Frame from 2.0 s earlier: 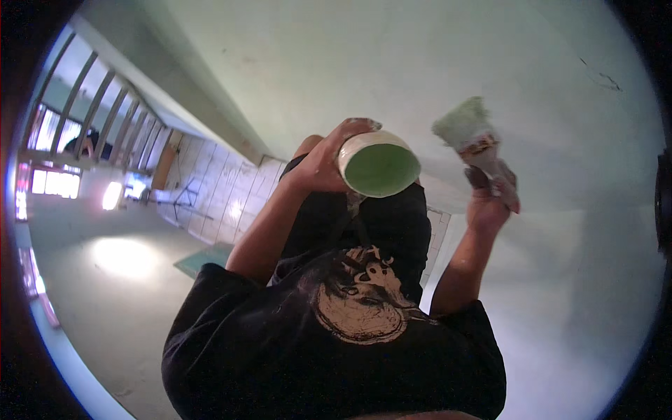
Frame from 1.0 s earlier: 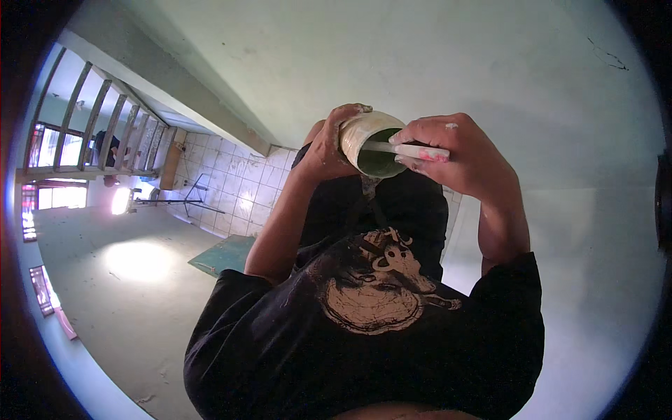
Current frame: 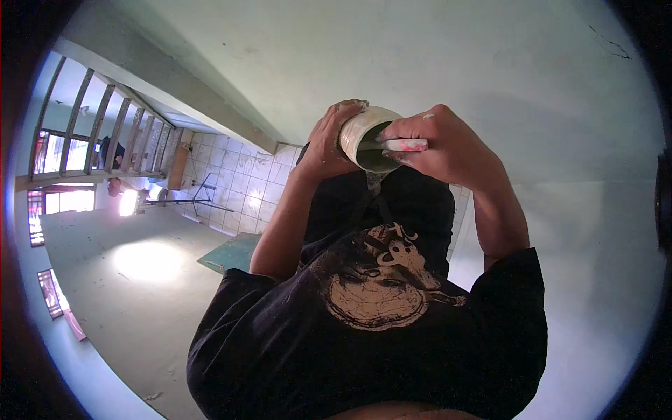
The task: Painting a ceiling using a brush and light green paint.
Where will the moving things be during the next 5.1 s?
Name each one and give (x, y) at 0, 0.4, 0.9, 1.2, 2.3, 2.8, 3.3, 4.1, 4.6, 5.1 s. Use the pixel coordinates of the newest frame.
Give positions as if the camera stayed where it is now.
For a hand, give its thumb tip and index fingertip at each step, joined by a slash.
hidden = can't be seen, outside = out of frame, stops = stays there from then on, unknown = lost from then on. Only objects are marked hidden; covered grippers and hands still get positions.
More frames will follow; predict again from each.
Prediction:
white paint cup: (371, 139) (379, 141) (390, 137) (390, 135) (381, 145) (373, 142) (376, 141) (377, 135) (421, 110) (431, 83)
wide paintbrush: (388, 145) (429, 142) (458, 128) (459, 127) (422, 146) (406, 142) (418, 146) (434, 149) (479, 109) (492, 72)
left hand: (372, 160)/(359, 108) (374, 166)/(362, 115) (387, 166)/(380, 110) (390, 168)/(376, 107) (382, 170)/(369, 120) (379, 165)/(368, 121) (387, 168)/(371, 120) (387, 160)/(381, 117) (411, 146)/(417, 81) (425, 121)/(423, 53)
right hand: (394, 148)/(389, 138) (429, 152)/(425, 138) (482, 139)/(485, 126) (489, 142)/(492, 128) (436, 159)/(425, 144) (417, 144)/(409, 134) (427, 159)/(420, 145) (443, 165)/(440, 151) (495, 117)/(502, 110) (521, 89)/(523, 83)

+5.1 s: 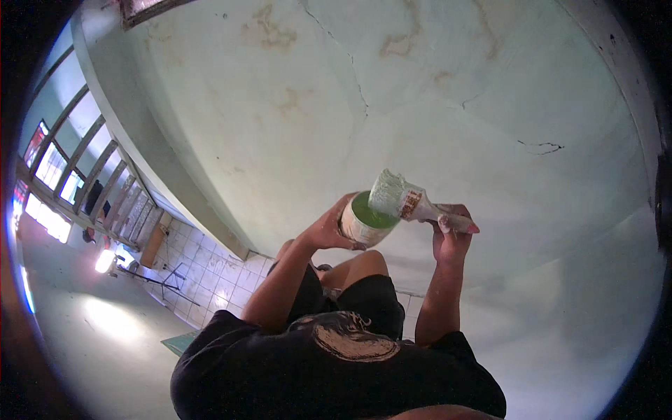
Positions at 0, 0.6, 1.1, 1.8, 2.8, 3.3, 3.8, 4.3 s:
white paint cup: (368, 220) (360, 227) (339, 233) (352, 228) (356, 226) (368, 214) (407, 191) (419, 183)
wide paintbrush: (418, 206) (404, 216) (381, 221) (402, 219) (404, 217) (424, 201) (473, 172) (482, 171)
left hand: (360, 252)/(366, 194) (358, 256)/(355, 202) (342, 259)/(335, 208) (353, 259)/(348, 201) (355, 255)/(352, 203) (365, 246)/(360, 195) (401, 223)/(394, 171) (419, 215)/(408, 163)
right hand: (441, 217)/(446, 210) (426, 226)/(426, 216) (402, 234)/(402, 227) (424, 246)/(426, 227) (425, 238)/(427, 225) (442, 226)/(442, 215) (487, 207)/(479, 186) (501, 204)/(494, 181)

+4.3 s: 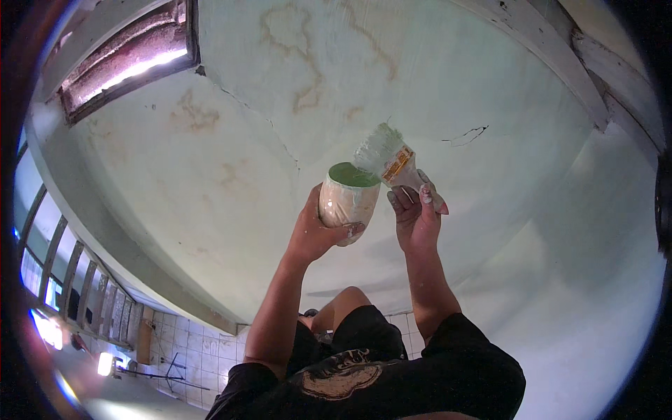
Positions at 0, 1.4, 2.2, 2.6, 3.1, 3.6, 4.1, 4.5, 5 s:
white paint cup: (349, 199) (343, 221) (344, 225) (341, 232) (343, 233) (348, 239) (322, 257) (305, 287) (289, 308)
wide paintbrush: (400, 167) (407, 25) (417, 23) (417, 48) (425, 24) (416, 37) (407, 41) (403, 98) (413, 46)
left hand: (357, 226)/(334, 186) (348, 248)/(332, 208) (349, 250)/(333, 212) (347, 258)/(330, 218) (344, 259)/(330, 219) (347, 267)/(335, 225) (325, 290)/(311, 242) (312, 318)/(296, 267) (297, 344)/(281, 290)
right hand: (426, 187)/(416, 172) (404, 58)/(402, 31) (424, 52)/(413, 25) (429, 82)/(418, 55) (432, 51)/(423, 27) (429, 67)/(415, 44) (413, 48)/(406, 39) (416, 118)/(403, 105) (419, 50)/(417, 38)

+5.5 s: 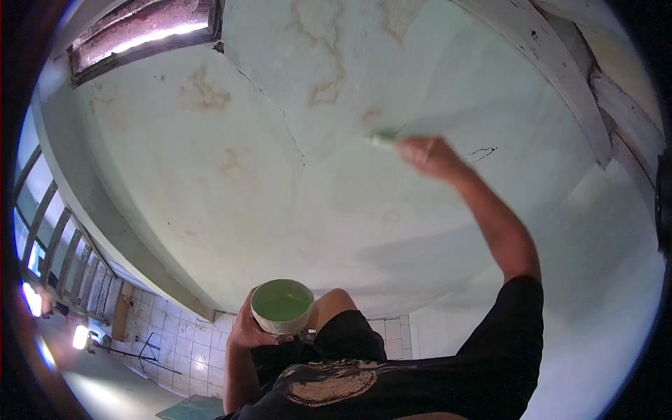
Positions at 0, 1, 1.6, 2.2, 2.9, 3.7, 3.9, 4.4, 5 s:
white paint cup: (282, 308) (289, 310) (297, 306) (288, 303) (287, 308) (291, 305) (279, 304) (284, 299) (284, 307)
wide paintbrush: (398, 146) (408, 76) (411, 50) (412, 34) (427, 16) (411, 21) (406, 15) (415, 28) (426, 68)
right hand: (404, 158)/(398, 147) (417, 102)/(411, 86) (418, 63)/(415, 51) (419, 48)/(418, 35) (433, 33)/(422, 13) (418, 53)/(405, 35) (406, 47)/(397, 27) (423, 60)/(413, 40) (436, 56)/(435, 52)

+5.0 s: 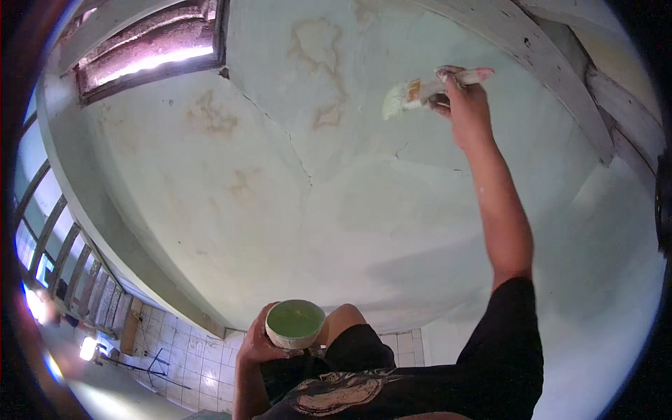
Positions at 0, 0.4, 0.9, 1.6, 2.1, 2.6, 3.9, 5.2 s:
white paint cup: (295, 324) (292, 328) (275, 321) (278, 316) (280, 321) (279, 324) (289, 323) (286, 319)
wide paintbrush: (426, 90) (436, 77) (404, 35) (427, 58) (401, 72) (382, 102) (384, 95) (411, 37)
left hand: (297, 355)/(285, 306) (293, 357)/(279, 306) (280, 351)/(267, 303) (282, 345)/(269, 301) (285, 350)/(271, 303) (285, 353)/(270, 307) (292, 353)/(278, 303) (292, 347)/(276, 302)
right hand: (435, 78)/(434, 74) (440, 86)/(439, 80) (387, 48)/(400, 46) (423, 69)/(429, 67) (396, 82)/(400, 78) (382, 106)/(386, 110) (375, 100)/(387, 100) (409, 47)/(415, 49)

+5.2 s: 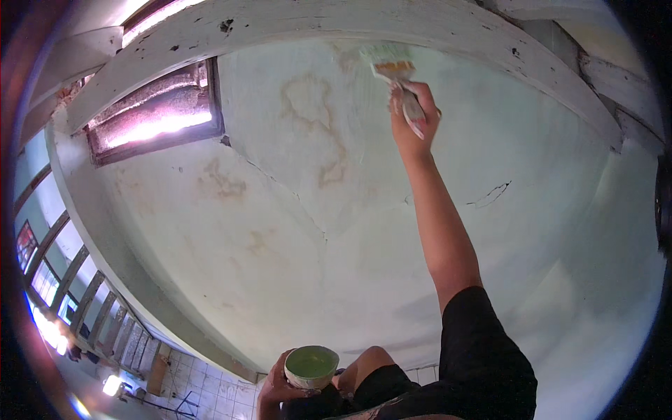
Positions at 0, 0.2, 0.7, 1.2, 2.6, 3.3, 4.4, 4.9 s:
white paint cup: (311, 367) (310, 367) (316, 370) (317, 376) (312, 381) (315, 374) (340, 365) (334, 371)
wide paintbrush: (397, 78) (397, 74) (392, 86) (377, 165) (376, 242) (381, 274) (438, 84) (414, 215)
left hand: (317, 393)/(301, 351) (316, 392)/(300, 351) (319, 395)/(304, 354) (323, 403)/(308, 359) (314, 408)/(301, 362) (318, 402)/(303, 356) (336, 390)/(325, 352) (334, 396)/(322, 357)
right hand: (396, 89)/(403, 90) (393, 84)/(401, 85) (385, 99)/(396, 100) (372, 171)/(380, 171) (374, 229)/(379, 230) (386, 269)/(389, 258) (446, 110)/(433, 91) (429, 220)/(414, 206)

